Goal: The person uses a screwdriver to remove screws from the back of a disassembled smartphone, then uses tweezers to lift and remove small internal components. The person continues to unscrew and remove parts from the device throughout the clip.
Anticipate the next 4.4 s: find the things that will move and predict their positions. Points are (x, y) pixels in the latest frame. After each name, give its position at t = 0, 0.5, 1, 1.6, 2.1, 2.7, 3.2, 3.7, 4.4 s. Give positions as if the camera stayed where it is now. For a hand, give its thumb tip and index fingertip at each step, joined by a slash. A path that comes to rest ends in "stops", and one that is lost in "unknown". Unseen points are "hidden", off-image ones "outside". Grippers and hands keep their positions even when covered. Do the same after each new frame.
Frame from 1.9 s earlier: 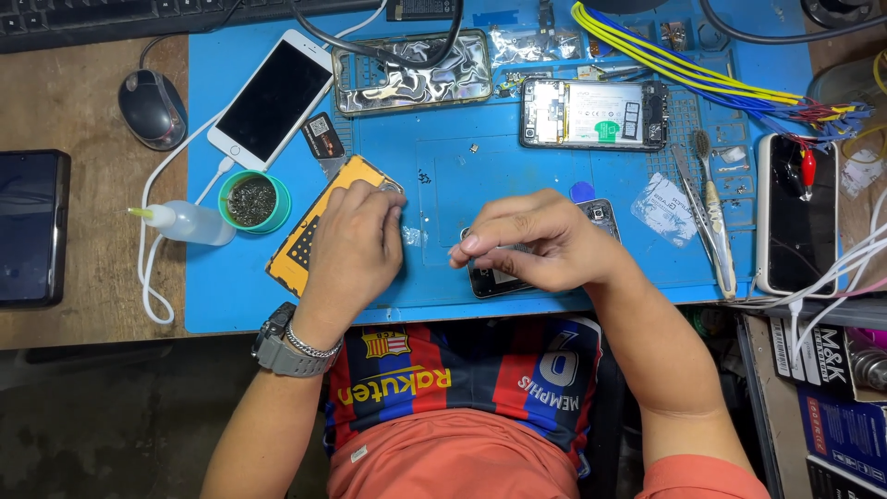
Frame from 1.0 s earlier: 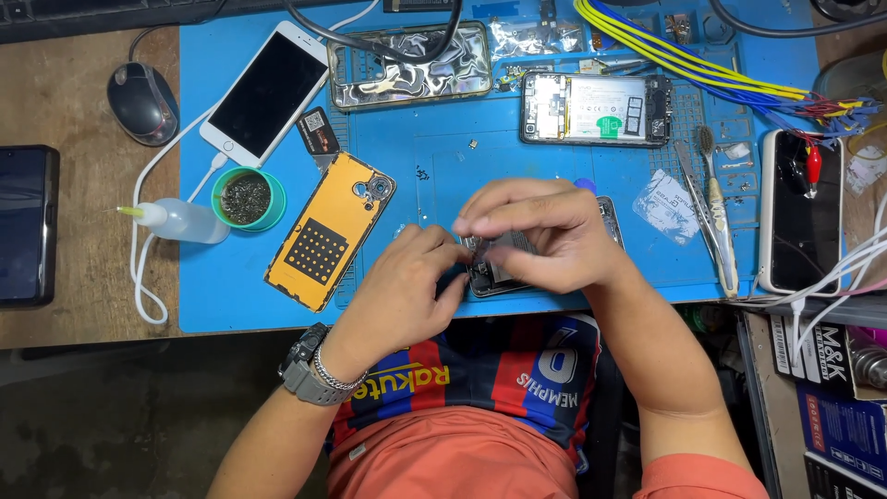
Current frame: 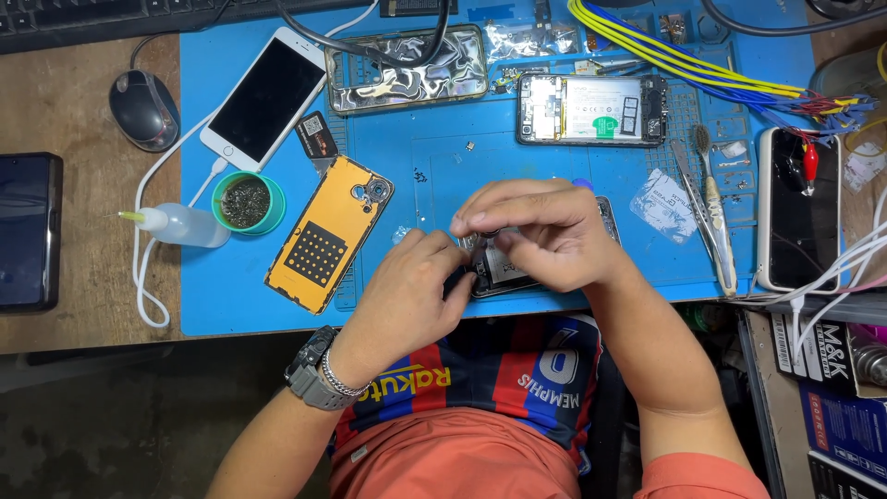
precision screwdriver: (478, 247) (488, 231) hidden hidden hidden hidden hidden hidden hidden
left hand: (469, 277)/(469, 266) (464, 274)/(463, 265) (409, 221)/(410, 220) (426, 230)/(436, 222) (473, 290)/(468, 277) (476, 290)/(470, 281) (479, 287)/(476, 280) (496, 271)/(502, 269) (510, 272)/(498, 261)
right hand: (483, 239)/(470, 227) (480, 226)/(476, 191) (483, 259)/(470, 255) (475, 285)/(462, 256) (477, 281)/(469, 266) (476, 277)/(462, 268) (477, 281)/(464, 257) (499, 286)/(482, 272) (508, 277)/(489, 277)

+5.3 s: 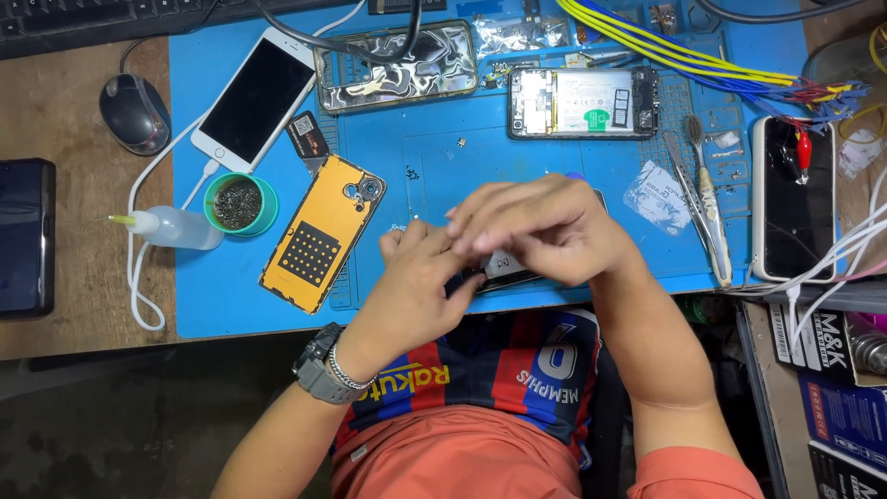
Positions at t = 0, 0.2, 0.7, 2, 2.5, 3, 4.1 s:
precision screwdriver: hidden (474, 258) (488, 174) hidden hidden hidden hidden
left hand: (480, 278)/(476, 274) (482, 277)/(477, 272) (410, 215)/(410, 214) (470, 295)/(483, 294) (479, 297)/(494, 290) (482, 298)/(480, 279) (472, 298)/(470, 285)
right hand: (487, 251)/(476, 257) (490, 250)/(480, 250) (480, 167)/(483, 133) (479, 292)/(463, 300) (503, 307)/(491, 316) (505, 301)/(491, 309) (483, 277)/(473, 282)

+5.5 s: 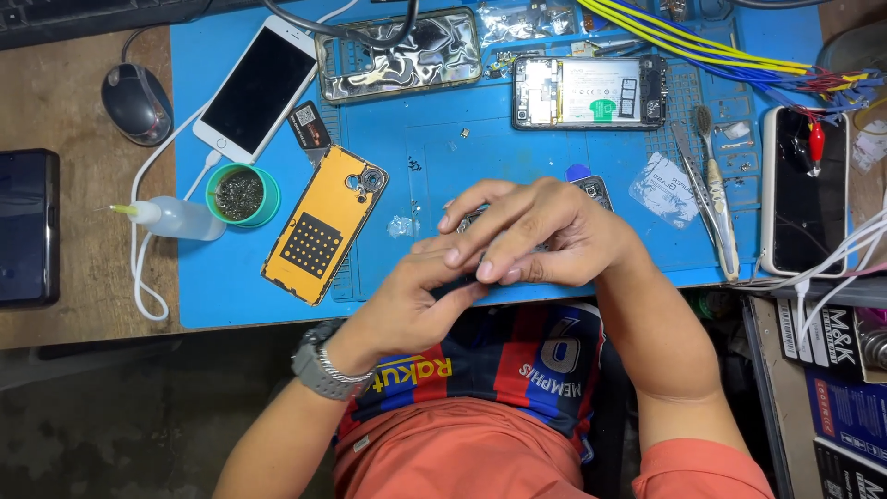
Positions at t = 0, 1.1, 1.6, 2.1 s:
precision screwdriver: hidden hidden (478, 261) (512, 174)
left hand: (503, 278)/(515, 269) (478, 297)/(475, 243) (480, 286)/(482, 273) (458, 260)/(456, 260)
right hand: (498, 280)/(480, 281) (512, 276)/(498, 283) (494, 274)/(494, 271) (519, 171)/(534, 117)

